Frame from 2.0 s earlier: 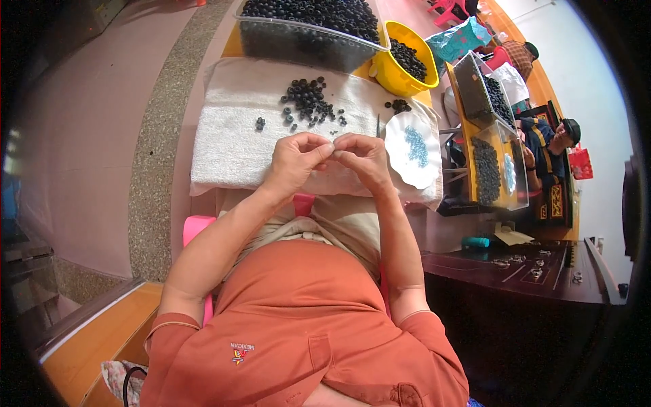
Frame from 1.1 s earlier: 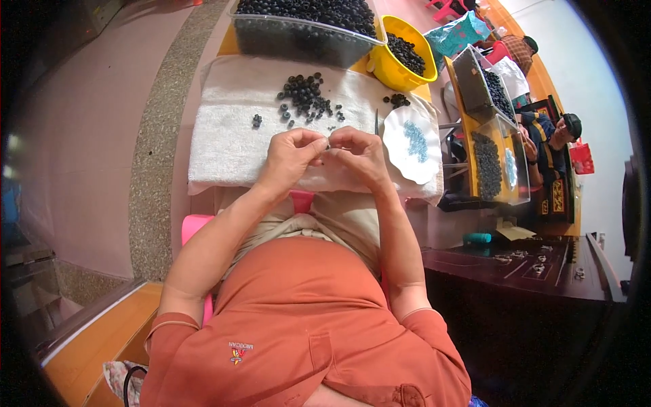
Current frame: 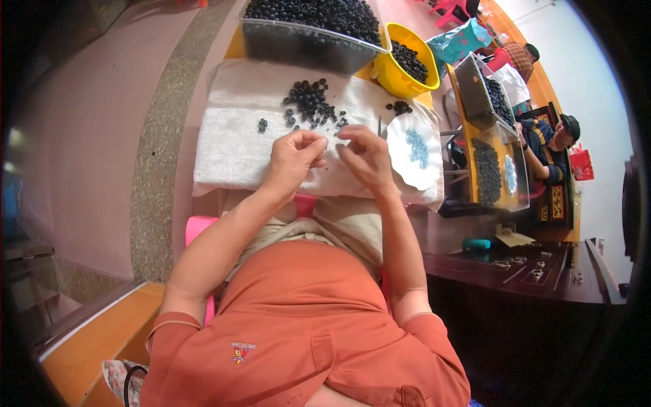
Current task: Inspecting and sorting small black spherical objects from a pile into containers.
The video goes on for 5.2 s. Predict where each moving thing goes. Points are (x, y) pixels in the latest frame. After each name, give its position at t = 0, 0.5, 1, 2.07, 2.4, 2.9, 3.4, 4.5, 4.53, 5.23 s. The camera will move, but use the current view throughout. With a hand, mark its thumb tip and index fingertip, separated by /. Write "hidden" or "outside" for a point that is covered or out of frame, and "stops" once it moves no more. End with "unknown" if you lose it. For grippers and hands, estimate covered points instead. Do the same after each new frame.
left hand: (325, 141)/(325, 141) (329, 146)/(329, 145) (327, 148)/(326, 144) (331, 150)/(328, 147) (330, 150)/(329, 147) (330, 149)/(328, 147) (333, 151)/(332, 150) (324, 146)/(324, 144) (324, 146)/(324, 144) (330, 152)/(330, 148)
right hand: (340, 146)/(341, 136) (330, 157)/(334, 146) (373, 160)/(373, 152) (408, 166)/(407, 164) (411, 168)/(409, 165) (401, 162)/(397, 155) (344, 152)/(342, 145) (366, 141)/(364, 136) (367, 141)/(365, 135) (336, 148)/(330, 145)

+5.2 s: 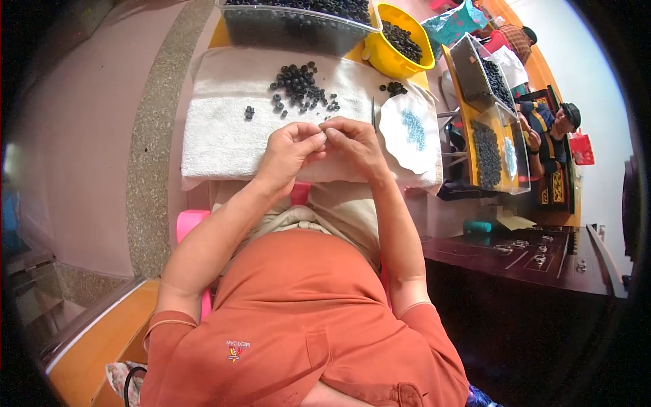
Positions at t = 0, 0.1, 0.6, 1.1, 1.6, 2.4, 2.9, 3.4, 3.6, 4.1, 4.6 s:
small black plastic insert: (284, 114) (284, 114) (284, 114) (284, 114) (284, 114) (311, 111) (328, 110) (336, 115) (335, 115) (330, 127) (330, 131)
left hand: (321, 136)/(321, 132) (321, 136)/(321, 132) (321, 134)/(320, 132) (325, 137)/(326, 135) (326, 133)/(327, 129) (339, 142)/(338, 137) (330, 136)/(328, 132) (323, 132)/(321, 130) stops
right hand: (328, 132)/(321, 130) (328, 133)/(322, 131) (331, 137)/(325, 133) (333, 139)/(329, 136) (330, 126)/(330, 116) (299, 120)/(296, 111) (332, 116)/(328, 111) (341, 119)/(335, 114) (341, 118)/(334, 113) (338, 127)/(333, 122) (337, 132)/(335, 124)

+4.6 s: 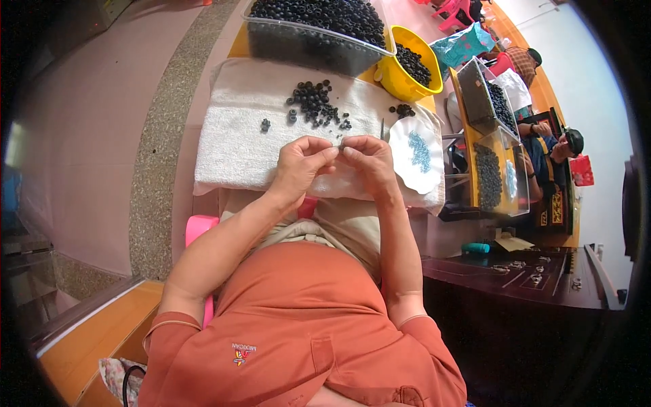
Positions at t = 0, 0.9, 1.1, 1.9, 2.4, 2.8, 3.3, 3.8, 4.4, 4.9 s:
right hand: (347, 151)/(346, 142) (340, 154)/(339, 146) (336, 158)/(337, 146) (324, 162)/(332, 145) (327, 159)/(334, 140) (333, 156)/(338, 142) (334, 155)/(342, 141) (334, 156)/(341, 142) (337, 154)/(345, 142) (341, 152)/(349, 143)

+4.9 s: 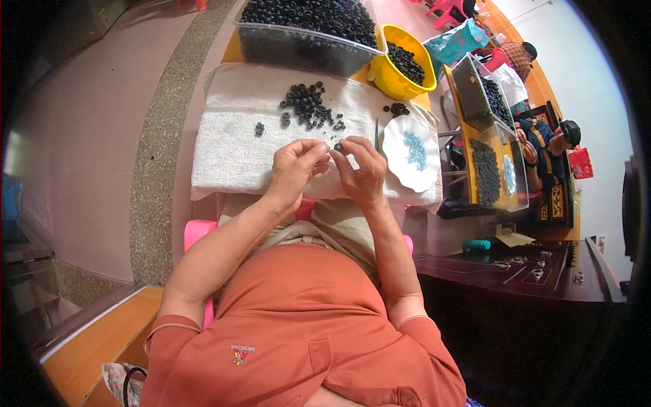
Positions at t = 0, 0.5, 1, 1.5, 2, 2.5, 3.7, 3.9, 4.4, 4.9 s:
left hand: (321, 146)/(324, 146) (322, 147)/(325, 146) (323, 149)/(325, 148) (323, 151)/(325, 150) (325, 150)/(326, 149) (326, 152)/(327, 151) (313, 148)/(308, 146) (314, 149)/(309, 148) (326, 152)/(327, 150) (328, 157)/(328, 155)
right hand: (336, 153)/(343, 143) (336, 152)/(346, 139) (386, 129)/(397, 116) (426, 70)/(434, 67) (375, 111)/(376, 107) (345, 132)/(344, 123) (292, 128)/(294, 122) (304, 129)/(303, 121) (328, 161)/(330, 148) (330, 165)/(336, 156)

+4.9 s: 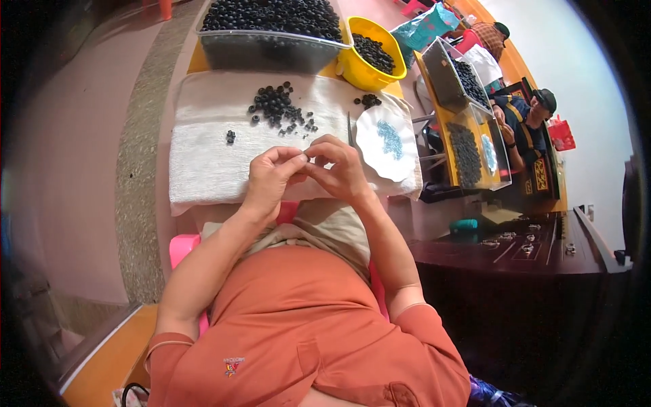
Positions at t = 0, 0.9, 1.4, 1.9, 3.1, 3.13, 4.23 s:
left hand: (301, 157)/(301, 155) (302, 158)/(301, 155) (303, 158)/(302, 156) (305, 160)/(303, 157) (313, 167)/(315, 165) (313, 167)/(316, 165) unknown
right hand: (304, 165)/(309, 155) (388, 151)/(383, 147) (381, 149)/(379, 145) (381, 148)/(384, 144) (323, 168)/(321, 165) (323, 168)/(321, 165) (317, 132)/(319, 121)

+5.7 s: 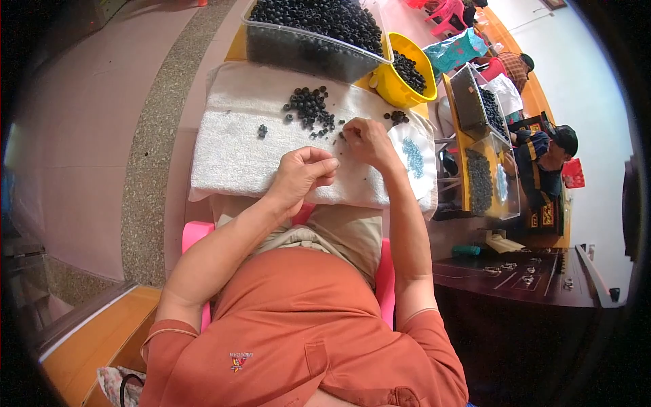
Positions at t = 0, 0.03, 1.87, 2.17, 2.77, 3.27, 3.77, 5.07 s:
small black plastic insert: (342, 122) (342, 122) (350, 148) (348, 149) (341, 161) (340, 162) hidden hidden
left hand: (333, 161)/(331, 159) (333, 161)/(332, 160) (332, 159)/(331, 158) (332, 160)/(331, 158) (333, 161)/(332, 159) (334, 164)/(333, 161) (332, 161)/(332, 160) (325, 157)/(321, 150)
right hand: (348, 134)/(348, 131) (350, 133)/(349, 131) (353, 150)/(352, 146) (348, 156)/(350, 150) (343, 164)/(345, 156) (345, 164)/(344, 156) (340, 166)/(340, 159) (326, 167)/(333, 153)

